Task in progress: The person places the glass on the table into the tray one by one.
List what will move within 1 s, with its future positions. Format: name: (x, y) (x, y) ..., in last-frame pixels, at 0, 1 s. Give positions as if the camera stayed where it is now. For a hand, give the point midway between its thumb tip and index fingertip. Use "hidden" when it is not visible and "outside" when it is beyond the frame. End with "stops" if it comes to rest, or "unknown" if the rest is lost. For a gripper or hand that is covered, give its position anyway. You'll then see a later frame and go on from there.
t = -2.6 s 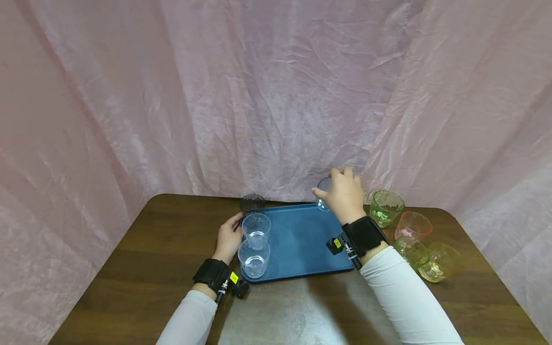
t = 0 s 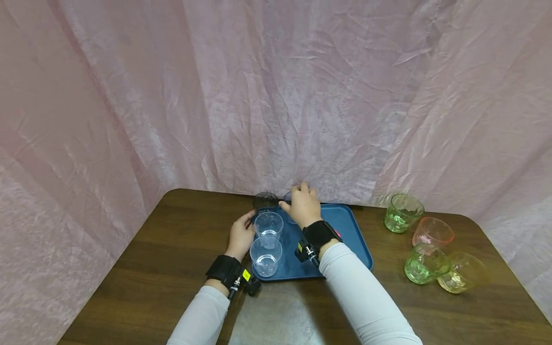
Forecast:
right hand: (283, 196) (299, 191)

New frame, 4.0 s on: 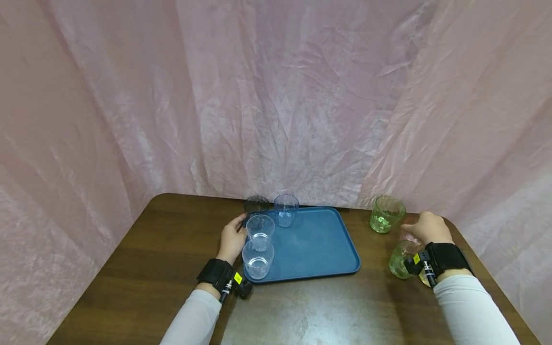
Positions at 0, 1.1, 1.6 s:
pink glass: (411, 233) (377, 185) (337, 188)
right hand: (405, 230) (371, 176) (328, 180)

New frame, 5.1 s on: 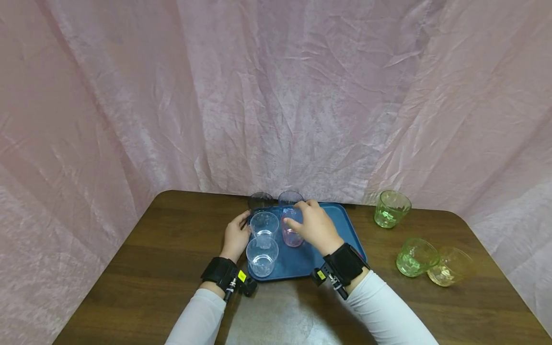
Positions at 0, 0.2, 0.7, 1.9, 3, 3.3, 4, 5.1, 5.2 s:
yellow glass: (449, 267) (449, 267) (449, 267) (449, 267) (449, 267) (449, 267) (451, 270) (465, 265) (469, 258)
right hand: (288, 213) (297, 208) (340, 192) (449, 230) (439, 245) (440, 246) (442, 250) (459, 251) (464, 244)

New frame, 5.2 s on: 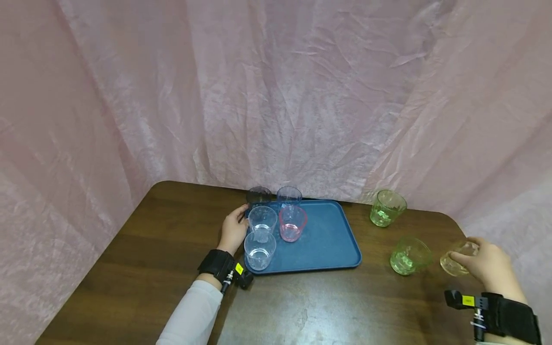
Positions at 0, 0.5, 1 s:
yellow glass: (461, 258) (453, 209) (431, 184)
right hand: (456, 244) (448, 200) (424, 177)

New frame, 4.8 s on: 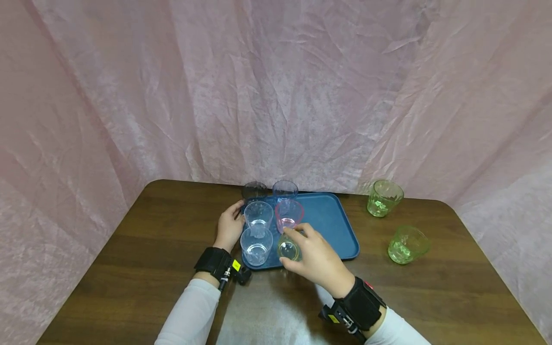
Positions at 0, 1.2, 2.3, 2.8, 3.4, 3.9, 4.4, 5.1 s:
right hand: (279, 243) (280, 243) (285, 239) (293, 224) (339, 181) (380, 185) (403, 214) (392, 229)

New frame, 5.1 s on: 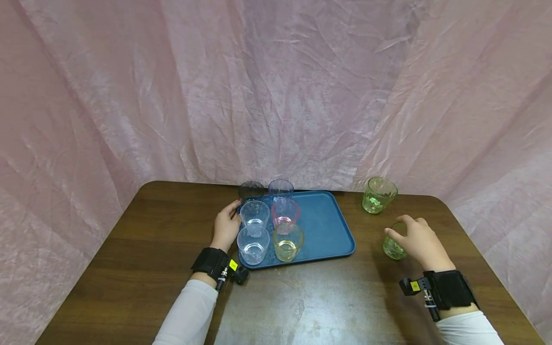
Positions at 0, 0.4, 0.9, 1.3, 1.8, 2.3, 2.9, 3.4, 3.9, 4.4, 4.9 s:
green glass: (400, 241) (400, 241) (392, 234) (380, 215) (356, 182) (322, 177) (310, 184) (304, 191) stops
right hand: (387, 225) (387, 227) (380, 221) (371, 202) (346, 173) (315, 169) (303, 176) (298, 183) (297, 180) stops

